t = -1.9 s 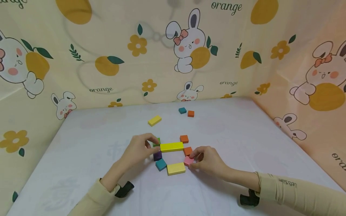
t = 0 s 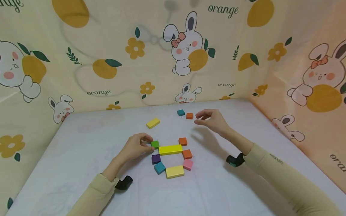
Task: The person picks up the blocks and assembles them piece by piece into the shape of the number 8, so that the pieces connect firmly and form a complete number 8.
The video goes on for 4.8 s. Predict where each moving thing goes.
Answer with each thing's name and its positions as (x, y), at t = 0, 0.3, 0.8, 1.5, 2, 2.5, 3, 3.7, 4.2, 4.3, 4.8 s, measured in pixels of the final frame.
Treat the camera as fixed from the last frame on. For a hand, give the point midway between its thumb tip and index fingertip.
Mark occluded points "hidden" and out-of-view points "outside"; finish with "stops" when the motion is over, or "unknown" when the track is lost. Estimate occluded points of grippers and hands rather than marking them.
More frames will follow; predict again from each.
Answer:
small orange block: (189, 116) (189, 116) (189, 116) (189, 116) (189, 117) (188, 118) (176, 123) (160, 132) (157, 135) stops
right hand: (198, 120) (196, 113) (195, 113) (193, 115) (194, 117) (193, 117) (181, 122) (165, 131) (163, 132) (162, 133) (160, 134)

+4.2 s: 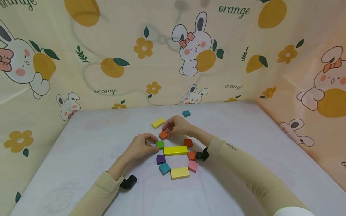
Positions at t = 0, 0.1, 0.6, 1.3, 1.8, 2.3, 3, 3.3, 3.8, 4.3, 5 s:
right hand: (168, 133) (168, 134) (166, 135) (165, 135) (166, 135) (174, 130) (193, 107) (193, 108) (193, 112) stops

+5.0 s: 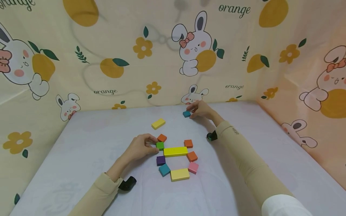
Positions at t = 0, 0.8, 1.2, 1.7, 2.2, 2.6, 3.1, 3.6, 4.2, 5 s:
small teal block: (187, 114) (187, 115) (185, 116) (183, 132) (183, 136) stops
right hand: (191, 113) (191, 114) (191, 116) (188, 131) (187, 134) (187, 135) (186, 135) (187, 132) (171, 119) (166, 118)

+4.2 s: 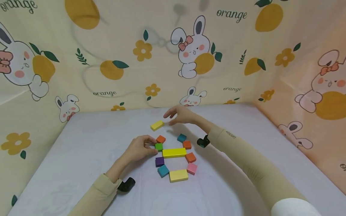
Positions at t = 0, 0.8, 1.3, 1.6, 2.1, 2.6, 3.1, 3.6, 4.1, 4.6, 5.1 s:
pale yellow rectangular block: (157, 125) (157, 125) (157, 125) (157, 125) (160, 125) (168, 125) (172, 131) (171, 133) stops
right hand: (170, 120) (164, 119) (164, 122) (163, 123) (167, 122) (175, 125) (178, 131) (176, 131) (176, 133) (177, 133) (184, 133)

